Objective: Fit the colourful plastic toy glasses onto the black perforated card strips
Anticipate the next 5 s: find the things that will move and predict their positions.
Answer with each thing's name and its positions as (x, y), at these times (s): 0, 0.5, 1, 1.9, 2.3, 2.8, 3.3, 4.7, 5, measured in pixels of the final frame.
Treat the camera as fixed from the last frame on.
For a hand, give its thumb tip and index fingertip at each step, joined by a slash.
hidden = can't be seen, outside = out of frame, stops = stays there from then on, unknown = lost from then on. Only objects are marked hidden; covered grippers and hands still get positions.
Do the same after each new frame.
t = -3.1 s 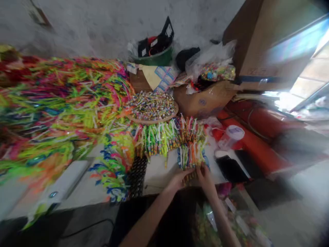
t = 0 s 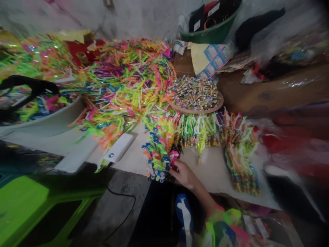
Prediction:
bunch of multicoloured toy glasses: hidden hidden (106, 177) (113, 172) (126, 201) (108, 189) (112, 183) (130, 197) (118, 193)
black perforated card strips: (175, 154) (175, 154) (175, 154) (171, 158) (172, 163) stops
orange toy glasses: hidden hidden (122, 159) (131, 157) (161, 180) (187, 154) (175, 155) hidden hidden
yellow toy glasses: hidden hidden hidden hidden hidden (130, 167) (133, 165) (202, 161) (186, 151)
pink toy glasses: hidden hidden hidden hidden hidden hidden hidden (147, 179) (131, 176)
right hand: (169, 169)/(167, 170) (168, 171)/(164, 170) (169, 172)/(164, 167) (168, 171)/(166, 170) (155, 224)/(155, 217) (177, 165)/(176, 165) (170, 168)/(167, 166) (185, 180)/(181, 181) (175, 161)/(175, 162)

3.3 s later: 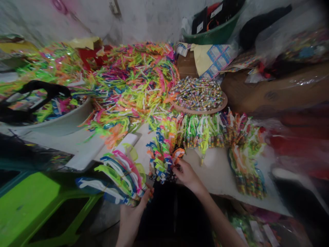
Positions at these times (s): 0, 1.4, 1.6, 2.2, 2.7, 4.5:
bunch of multicoloured toy glasses: (117, 180) (134, 194) (122, 190) (120, 187) (122, 184) hidden
black perforated card strips: (176, 161) (176, 161) (176, 161) (176, 161) (176, 161) (168, 168)
yellow toy glasses: (137, 163) (204, 161) (189, 151) (182, 150) (178, 147) hidden
pink toy glasses: hidden (150, 177) (135, 174) (132, 171) (131, 170) hidden
left hand: (148, 189)/(146, 187) (168, 205)/(166, 201) (158, 199)/(156, 196) (155, 194)/(153, 192) (153, 191)/(150, 185) unknown
right hand: (172, 167)/(170, 166) (187, 179)/(183, 180) (177, 160)/(178, 162) (173, 161)/(172, 161) (168, 162)/(168, 165) (169, 170)/(168, 164)

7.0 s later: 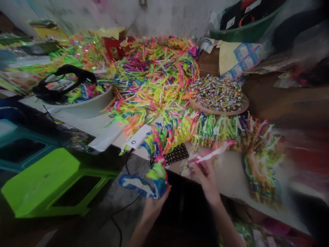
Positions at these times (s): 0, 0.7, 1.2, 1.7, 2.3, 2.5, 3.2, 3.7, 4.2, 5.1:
bunch of multicoloured toy glasses: (149, 180) (179, 183) (179, 190) (172, 192) (150, 180) (156, 178) (147, 181) (146, 179) (147, 178) (160, 177)
pink toy glasses: (211, 154) (187, 144) (183, 149) (178, 144) hidden hidden hidden hidden hidden hidden
pink toy glasses: hidden hidden (182, 182) (177, 182) (166, 170) (170, 169) (200, 143) (197, 143) (188, 141) hidden
green toy glasses: hidden hidden hidden hidden hidden hidden (157, 172) (157, 170) (157, 170) (172, 167)
left hand: (167, 188)/(167, 183) (163, 183)/(172, 174) (159, 187)/(171, 179) (165, 190)/(170, 183) (170, 189)/(170, 187) (175, 192)/(173, 182) (166, 189)/(169, 183) (166, 187)/(168, 183) (165, 185)/(167, 180) (176, 189)/(177, 185)
right hand: (192, 165)/(192, 163) (176, 150)/(175, 151) (176, 154)/(177, 156) (175, 151)/(175, 152) (176, 172)/(174, 170) (173, 189)/(170, 186) (186, 150)/(187, 149) (184, 149)/(184, 149) (180, 148)/(180, 149) (171, 185)/(171, 188)

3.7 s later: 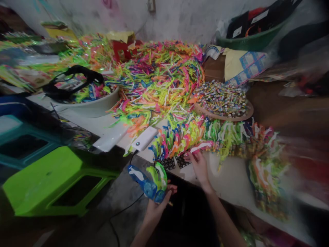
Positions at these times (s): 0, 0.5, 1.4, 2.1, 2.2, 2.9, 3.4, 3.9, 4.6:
bunch of multicoloured toy glasses: (151, 182) (152, 181) (165, 180) (158, 181) (159, 181) (161, 178) (171, 177) (167, 179) (155, 176)
pink toy glasses: (202, 148) (193, 145) hidden hidden hidden hidden hidden hidden hidden
green toy glasses: (162, 174) (162, 173) (177, 170) (203, 149) (203, 149) (195, 146) hidden hidden hidden
blue toy glasses: hidden hidden hidden (170, 182) (171, 182) (174, 174) (185, 174) (203, 166) (202, 149)
yellow toy glasses: hidden hidden hidden hidden hidden hidden (178, 174) (180, 175) (167, 171)
left hand: (171, 191)/(173, 187) (170, 189)/(171, 184) (182, 194)/(181, 190) (179, 190)/(176, 183) (179, 190)/(176, 184) (179, 189)/(176, 184) (183, 190)/(183, 183) (182, 186)/(182, 182) (173, 182)/(173, 180)
right hand: (189, 153)/(189, 153) (185, 152)/(185, 153) (177, 189)/(176, 192) (191, 153)/(190, 152) (190, 152)/(189, 153) (187, 151)/(185, 151) (182, 191)/(181, 179) (192, 178)/(189, 182) (191, 154)/(191, 155)

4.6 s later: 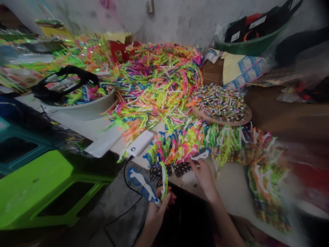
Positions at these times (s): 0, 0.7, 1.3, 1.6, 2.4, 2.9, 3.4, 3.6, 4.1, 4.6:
bunch of multicoloured toy glasses: (150, 185) (149, 186) (154, 184) (164, 188) (154, 190) (144, 197) (169, 206) (168, 203) (171, 175) (156, 165)
blue toy glasses: (200, 156) (197, 155) (192, 152) hidden hidden hidden hidden hidden hidden hidden
yellow toy glasses: (164, 180) (163, 181) (169, 180) (185, 185) (207, 152) (196, 149) hidden hidden hidden hidden
left hand: (170, 192)/(169, 190) (170, 193)/(169, 189) (173, 193)/(173, 189) (181, 200)/(182, 198) (168, 207)/(168, 218) (158, 216)/(162, 222) (168, 227)/(166, 230) (166, 217)/(166, 217) (151, 179)/(152, 174) (150, 178)/(151, 174)
right hand: (189, 161)/(189, 161) (188, 162)/(186, 161) (189, 161)/(185, 160) (179, 202)/(175, 194) (196, 158)/(195, 160) (192, 155)/(191, 156) (163, 227)/(163, 215) (162, 217)/(161, 216) (155, 177)/(155, 183) (152, 176)/(151, 175)

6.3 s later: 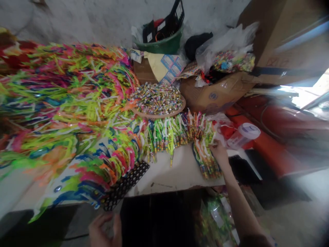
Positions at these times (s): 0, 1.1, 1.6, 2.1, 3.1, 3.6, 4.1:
bunch of yellow, orange and pink toy glasses: (207, 159) (204, 156) (202, 155) (201, 161) (203, 170) (147, 189) (23, 233)
left hand: (118, 215)/(112, 215) (207, 162)/(210, 163) unknown
right hand: (210, 145)/(215, 140) (213, 160)/(210, 159) (214, 161)/(210, 160) (212, 164)/(210, 162) unknown

